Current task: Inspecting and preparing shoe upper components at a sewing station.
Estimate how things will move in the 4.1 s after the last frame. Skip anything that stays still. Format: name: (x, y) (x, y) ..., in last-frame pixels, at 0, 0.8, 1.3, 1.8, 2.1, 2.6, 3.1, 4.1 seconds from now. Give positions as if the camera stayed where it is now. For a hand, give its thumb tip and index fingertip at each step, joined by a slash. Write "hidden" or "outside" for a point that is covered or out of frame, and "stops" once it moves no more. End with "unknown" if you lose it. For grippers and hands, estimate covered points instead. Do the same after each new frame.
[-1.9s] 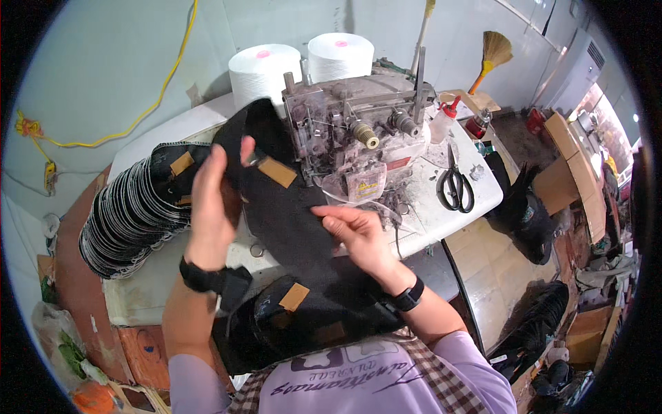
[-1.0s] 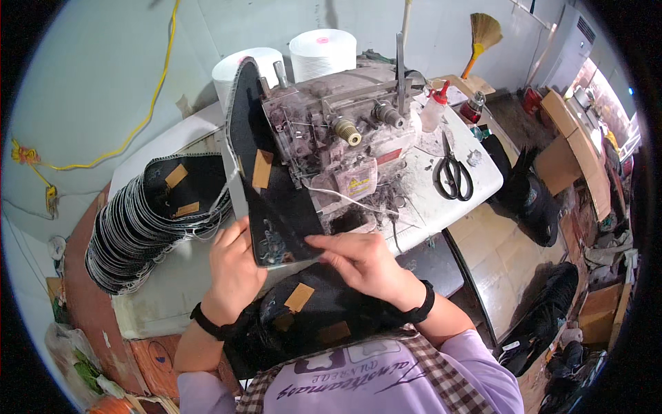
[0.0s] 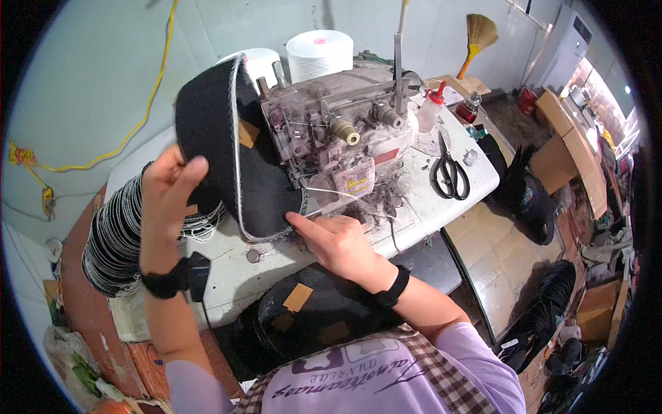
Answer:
black shoe upper with tan tabs: (248, 160) (219, 146) (188, 182) stops
black shoe upper with tan tabs: (323, 302) (340, 294) (328, 276) (255, 204) (230, 201) (274, 198) (324, 185) (242, 221)
left hand: (203, 165)/(205, 166) (215, 179)/(202, 187) (201, 220)/(200, 205) (189, 155)/(217, 159) (163, 218)/(172, 210) (261, 260)/(278, 240) (244, 239)/(259, 218) (281, 255)/(278, 239)
right hand: (314, 240)/(296, 216) (327, 273)/(323, 257) (347, 222)/(346, 217) (313, 223)/(301, 211) (298, 234)/(283, 219) (330, 248)/(310, 236) (321, 250)/(311, 226) (325, 235)/(319, 214)

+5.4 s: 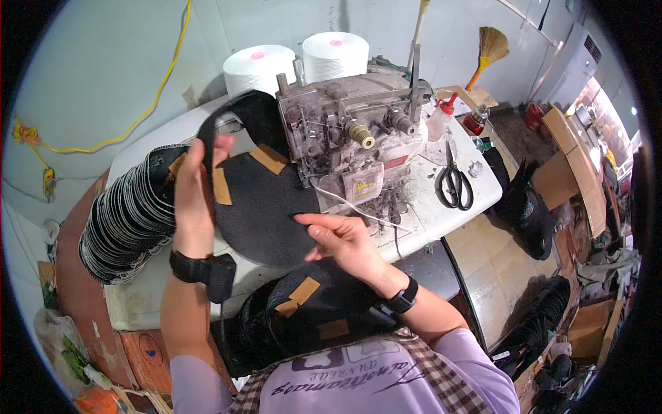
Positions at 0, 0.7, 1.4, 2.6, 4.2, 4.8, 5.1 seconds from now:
black shoe upper with tan tabs: (259, 191) (290, 204) (289, 207) (259, 138) (201, 175) stops
black shoe upper with tan tabs: (329, 298) (329, 298) (329, 298) (328, 301) (277, 198) (349, 187) (278, 196)
left hand: (191, 145)/(216, 142) (274, 270)/(285, 258) (240, 190)/(243, 185) (252, 163)/(253, 149) (276, 284)/(282, 270) (246, 223)/(266, 210) (227, 171)/(233, 169)
right hand: (311, 231)/(298, 220) (336, 249)/(315, 235) (331, 249)/(321, 219) (331, 276)/(325, 263) (333, 247)/(316, 232) (333, 251)/(324, 226) (329, 254)/(317, 222)

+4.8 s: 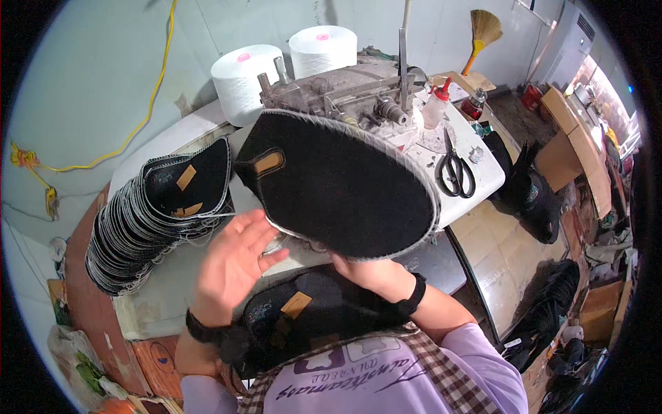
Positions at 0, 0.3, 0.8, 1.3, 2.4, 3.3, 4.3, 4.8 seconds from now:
black shoe upper with tan tabs: (336, 184) (265, 200) (224, 197) (233, 158) (164, 185) stops
black shoe upper with tan tabs: (323, 306) (323, 306) (323, 306) (323, 306) (293, 240) (253, 217) (266, 204) (222, 196)
left hand: (236, 229)/(256, 214) (215, 178)/(221, 176) (242, 256)/(232, 223) (249, 190)/(241, 194) (263, 267)/(235, 218) (262, 310)/(259, 293) (215, 185)/(216, 180) (237, 244)/(229, 232)
right hand: (330, 249)/(318, 225) (326, 252)/(310, 222) (319, 230)/(302, 207) (323, 283)/(319, 265) (338, 211)/(330, 198) (325, 240)/(306, 224) (329, 248)/(311, 220) (319, 230)/(302, 207)

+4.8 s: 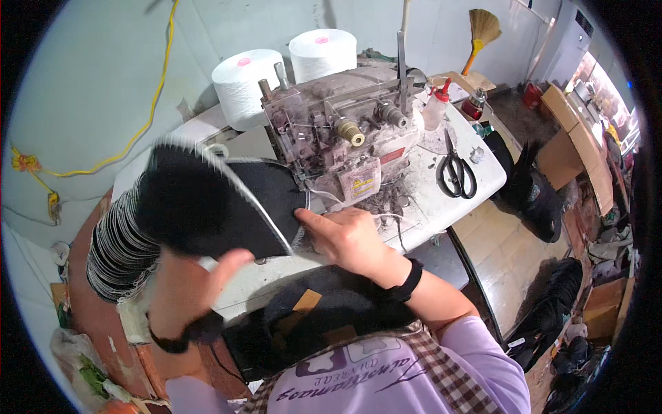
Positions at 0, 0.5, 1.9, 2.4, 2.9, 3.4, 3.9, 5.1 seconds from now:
black shoe upper with tan tabs: (222, 202) (215, 152) (177, 190) (177, 190) (177, 190) (177, 190) (177, 190) hidden
black shoe upper with tan tabs: (331, 305) (326, 310) (235, 239) (268, 191) (288, 206) (246, 169) (242, 235) (168, 190)
black shoe upper with tan tabs: hidden hidden (317, 322) (317, 322) (317, 322) (317, 322) (317, 322) (289, 244)
left hand: (239, 249)/(231, 238) (221, 187)/(212, 200) (223, 302)/(211, 262) (263, 256)/(270, 240) (220, 216)/(247, 206) (210, 162)/(211, 168) (278, 281)/(275, 261) (242, 257)/(238, 214)
right hand: (320, 233)/(303, 211) (331, 288)/(318, 262) (311, 242)/(294, 226) (328, 259)/(312, 246) (327, 247)/(314, 219) (316, 245)/(298, 219) (325, 233)/(314, 208) (341, 216)/(335, 208)

